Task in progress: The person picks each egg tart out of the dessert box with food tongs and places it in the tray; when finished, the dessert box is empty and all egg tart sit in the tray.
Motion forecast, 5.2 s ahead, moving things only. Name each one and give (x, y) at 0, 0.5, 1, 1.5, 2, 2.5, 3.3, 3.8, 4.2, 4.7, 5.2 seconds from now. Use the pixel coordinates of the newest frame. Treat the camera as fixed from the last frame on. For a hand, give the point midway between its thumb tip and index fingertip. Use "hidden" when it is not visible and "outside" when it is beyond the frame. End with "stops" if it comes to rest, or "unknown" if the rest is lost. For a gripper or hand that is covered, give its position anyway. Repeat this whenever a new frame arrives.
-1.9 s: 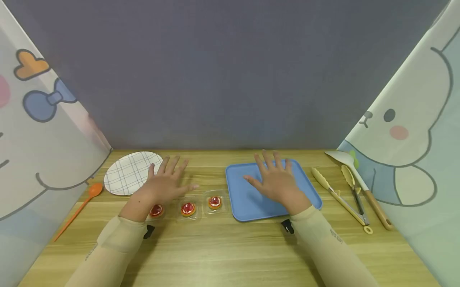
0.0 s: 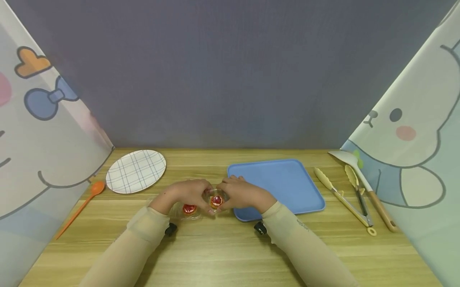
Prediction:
clear plastic dome lid: (216, 199) (216, 199) (217, 199) (216, 198) (216, 198) (230, 198) (207, 237) (204, 243) stops
left hand: (210, 208) (211, 208) (211, 208) (211, 210) (210, 213) (210, 207) (209, 208) (208, 208) (209, 207) (192, 204) (182, 214)
right hand: (215, 205) (214, 204) (215, 203) (213, 203) (215, 205) (229, 202) (204, 235) (207, 231) (213, 237) (210, 216) (199, 201)

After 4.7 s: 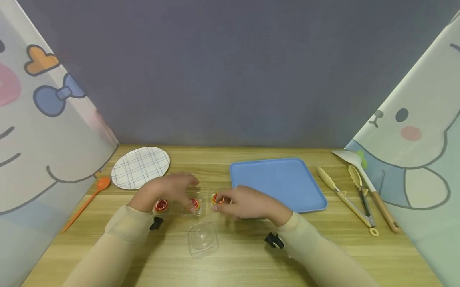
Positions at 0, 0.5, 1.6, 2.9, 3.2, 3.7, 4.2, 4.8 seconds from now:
clear plastic dome lid: (193, 204) (193, 204) (192, 202) (190, 201) (190, 201) (192, 200) (194, 204) (168, 235)
left hand: (195, 200) (184, 210) stops
right hand: (212, 213) (202, 198) (189, 207) (188, 206) (188, 206) (191, 206) (192, 212) (166, 243)

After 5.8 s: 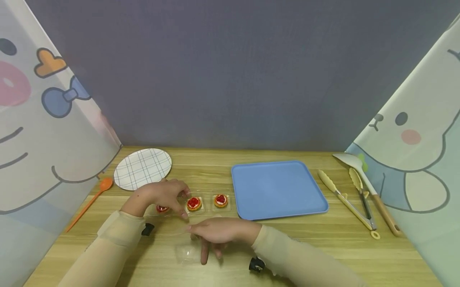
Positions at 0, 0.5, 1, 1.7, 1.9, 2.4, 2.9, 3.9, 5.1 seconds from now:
left hand: (185, 212) (185, 211) (177, 206) (156, 208) (156, 206) (155, 209) (155, 208) (156, 209) (153, 213)
right hand: (184, 241) (191, 235) (190, 223) (164, 210) (159, 215) (157, 213) (156, 213) (157, 213) (164, 208)

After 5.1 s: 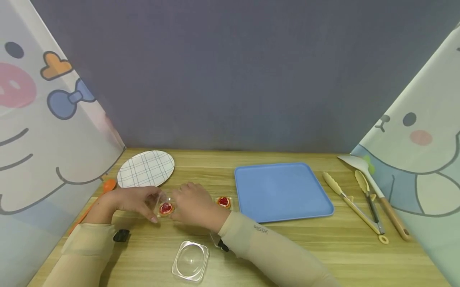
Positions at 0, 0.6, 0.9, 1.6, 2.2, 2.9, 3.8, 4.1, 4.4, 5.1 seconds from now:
clear plastic dome lid: (166, 203) (144, 226) (149, 239) (137, 264) stops
cream-yellow food tongs: (360, 204) (360, 204) (360, 204) (360, 204) (360, 204) (360, 204) (359, 204) (359, 204) (358, 202) (356, 193)
right hand: (166, 210) (139, 229) (137, 233) (140, 236) (196, 211) (348, 174) unknown

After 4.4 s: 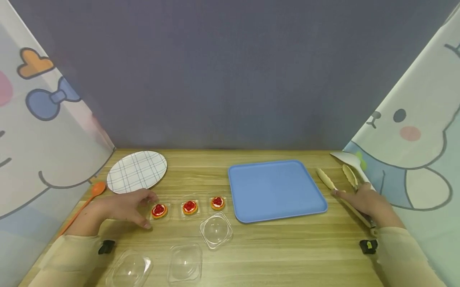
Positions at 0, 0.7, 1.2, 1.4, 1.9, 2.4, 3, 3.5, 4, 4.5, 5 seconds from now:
cream-yellow food tongs: (351, 199) (349, 190) (340, 178) (320, 175) (282, 174) (248, 173) (206, 193) (189, 203) (187, 201) (184, 202) (183, 202)
right hand: (358, 192) (359, 185) (346, 176) (325, 171) (282, 171) (246, 176) (197, 198) (177, 209) (174, 209) stops

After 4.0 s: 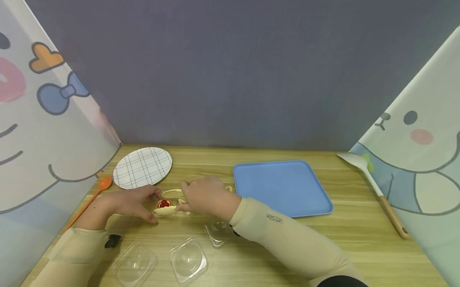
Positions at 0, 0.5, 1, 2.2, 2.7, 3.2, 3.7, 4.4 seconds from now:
cream-yellow food tongs: (193, 199) (190, 199) (190, 199) (243, 181) (268, 177) (272, 179) (273, 179) (252, 182)
egg tart with red topping: (165, 206) (165, 206) (164, 205) (216, 178) (243, 172) (248, 172) stops
left hand: (154, 214) (154, 214) (154, 214) (153, 214) (153, 215) (157, 210) (166, 204) (179, 206)
right hand: (180, 206) (177, 208) (178, 208) (234, 184) (258, 176) (263, 177) (265, 177) (244, 185)

